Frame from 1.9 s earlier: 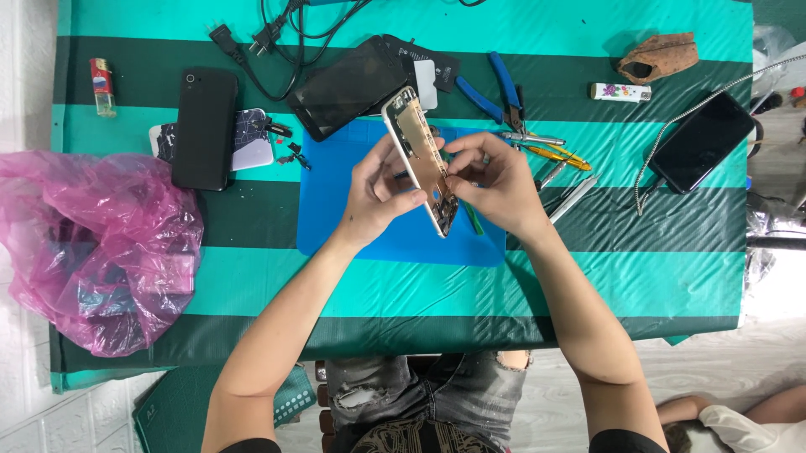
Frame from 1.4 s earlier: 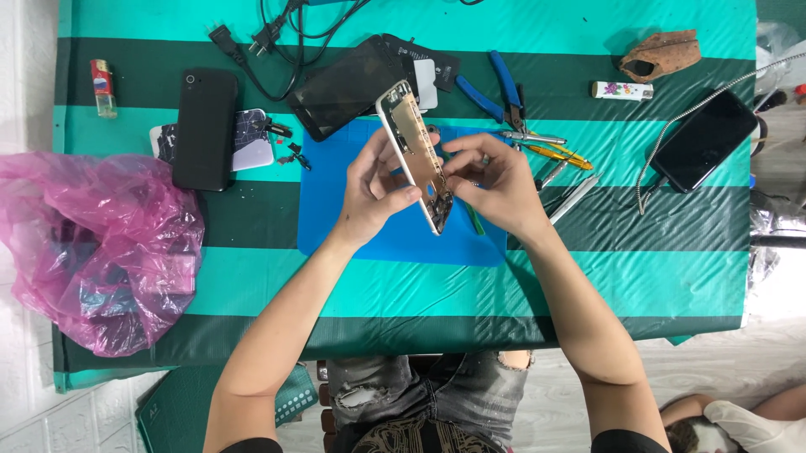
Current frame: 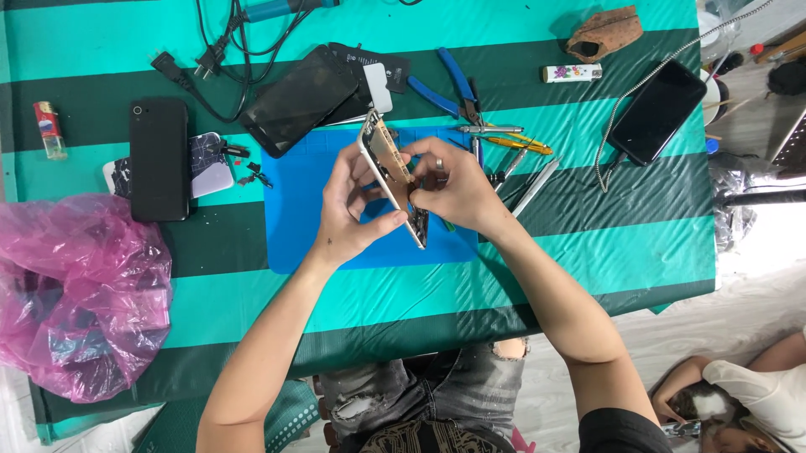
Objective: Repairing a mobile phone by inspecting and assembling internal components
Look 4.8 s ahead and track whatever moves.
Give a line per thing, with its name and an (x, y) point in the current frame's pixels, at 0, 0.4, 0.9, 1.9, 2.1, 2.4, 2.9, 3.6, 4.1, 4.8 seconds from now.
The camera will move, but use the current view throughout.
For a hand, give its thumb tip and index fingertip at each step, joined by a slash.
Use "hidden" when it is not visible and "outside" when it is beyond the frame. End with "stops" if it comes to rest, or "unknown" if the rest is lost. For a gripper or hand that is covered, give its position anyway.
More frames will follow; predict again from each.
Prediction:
gold phone back housing: (394, 179) (373, 170) (369, 170) (361, 153) (359, 154) (352, 154) (349, 141) (342, 144) (341, 147) (339, 150)
left hand: (412, 217)/(381, 143) (375, 196)/(370, 131) (357, 193)/(363, 131) (384, 187)/(331, 115) (390, 192)/(325, 112) (386, 191)/(307, 114) (387, 188)/(312, 105) (374, 177)/(338, 138) (378, 178)/(340, 148) (377, 180)/(345, 153)
right hand: (418, 194)/(401, 155) (415, 190)/(396, 160) (410, 195)/(396, 161) (407, 193)/(397, 159) (406, 196)/(394, 161) (402, 205)/(390, 179) (384, 216)/(382, 175) (381, 210)/(380, 174) (381, 212)/(379, 176) (378, 215)/(373, 180)

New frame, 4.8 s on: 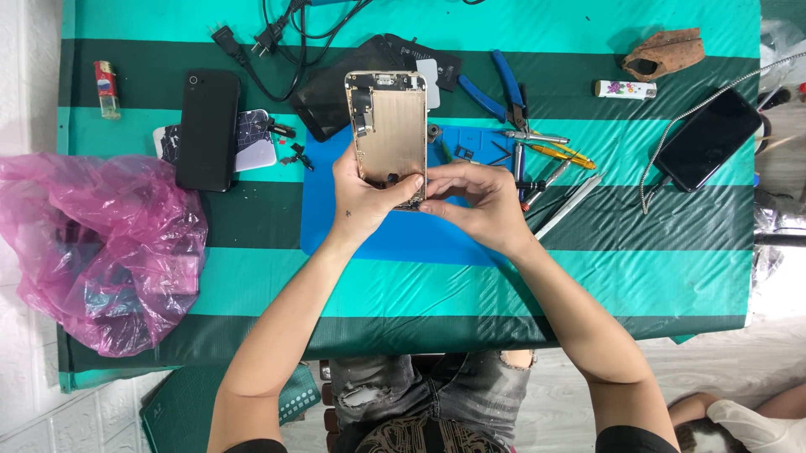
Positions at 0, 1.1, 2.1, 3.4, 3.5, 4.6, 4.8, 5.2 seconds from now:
gold phone back housing: (389, 140) (380, 146) (378, 145) (399, 147) (418, 159) (396, 226) stops
left hand: (422, 174)/(395, 144) (428, 182)/(409, 154) (432, 181)/(415, 161) (408, 160)/(398, 137) (380, 151)/(387, 113) (396, 178)/(392, 166) (396, 178)/(394, 175) (398, 176)/(394, 177)
right hand: (419, 209)/(420, 173) (421, 205)/(427, 162) (422, 206)/(436, 143) (456, 167)/(476, 112) (471, 150)/(494, 105) (431, 203)/(433, 153) (428, 199)/(433, 152) (442, 171)/(449, 135)

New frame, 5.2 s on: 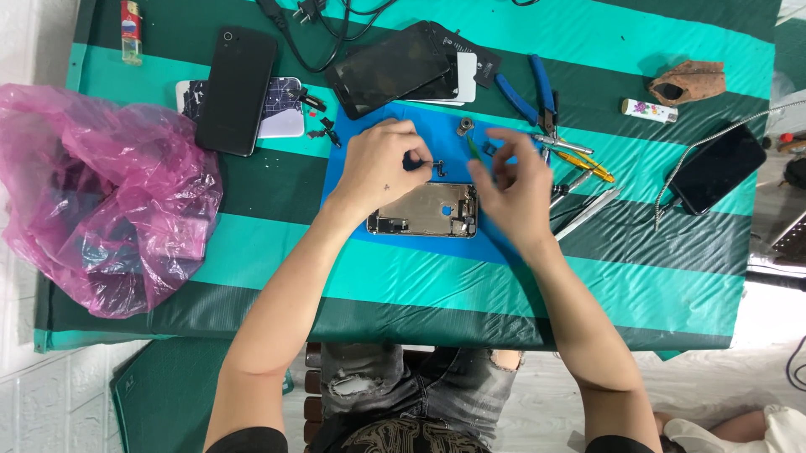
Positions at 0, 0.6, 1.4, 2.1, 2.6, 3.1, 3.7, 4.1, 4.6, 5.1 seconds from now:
small black flex cable: (437, 166) (437, 164) (441, 165) (455, 171) (460, 166) (459, 168) (459, 169) (458, 169) (456, 195) hidden
left hand: (429, 164)/(426, 164) (428, 159)/(425, 159) (437, 155)/(436, 161) (451, 161)/(451, 165) (454, 165)/(454, 164) (456, 165)/(457, 163) (453, 167)/(463, 158) (451, 168)/(465, 149) (453, 193)/(476, 167) (458, 194)/(481, 176)
right hand: (475, 164)/(489, 129) (494, 151)/(492, 138) (478, 154)/(475, 153) (463, 165)/(464, 169) (468, 163)/(469, 169) (467, 164)/(468, 170) (467, 168)/(466, 171) (467, 167)/(466, 171) (493, 149)/(488, 155) (497, 145)/(492, 145)

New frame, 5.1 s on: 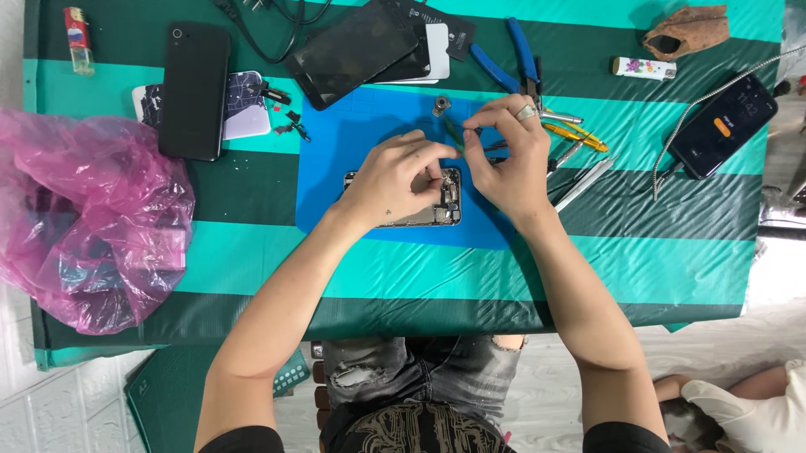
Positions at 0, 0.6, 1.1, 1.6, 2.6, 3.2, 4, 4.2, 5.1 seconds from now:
right hand: (470, 125)/(464, 126) (468, 127)/(462, 129) (467, 129)/(459, 129) (467, 153)/(458, 154) (455, 174)/(454, 168) stops

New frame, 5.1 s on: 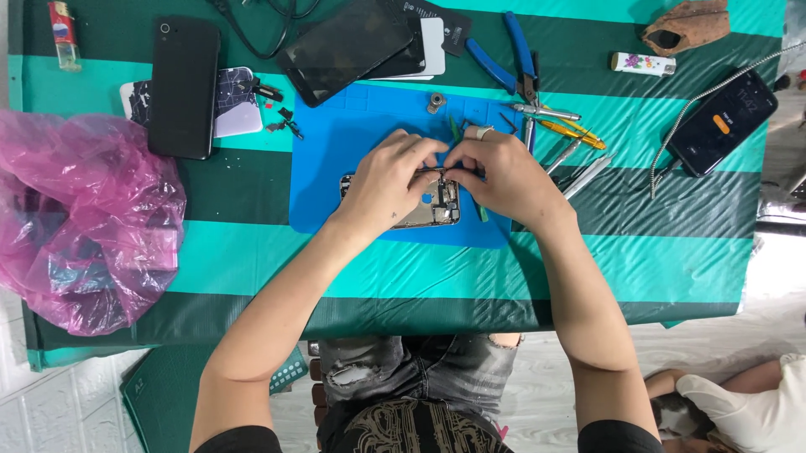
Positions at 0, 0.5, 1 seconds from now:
left hand: (435, 173)/(446, 152) (438, 171)/(430, 172) (439, 173)/(433, 173)

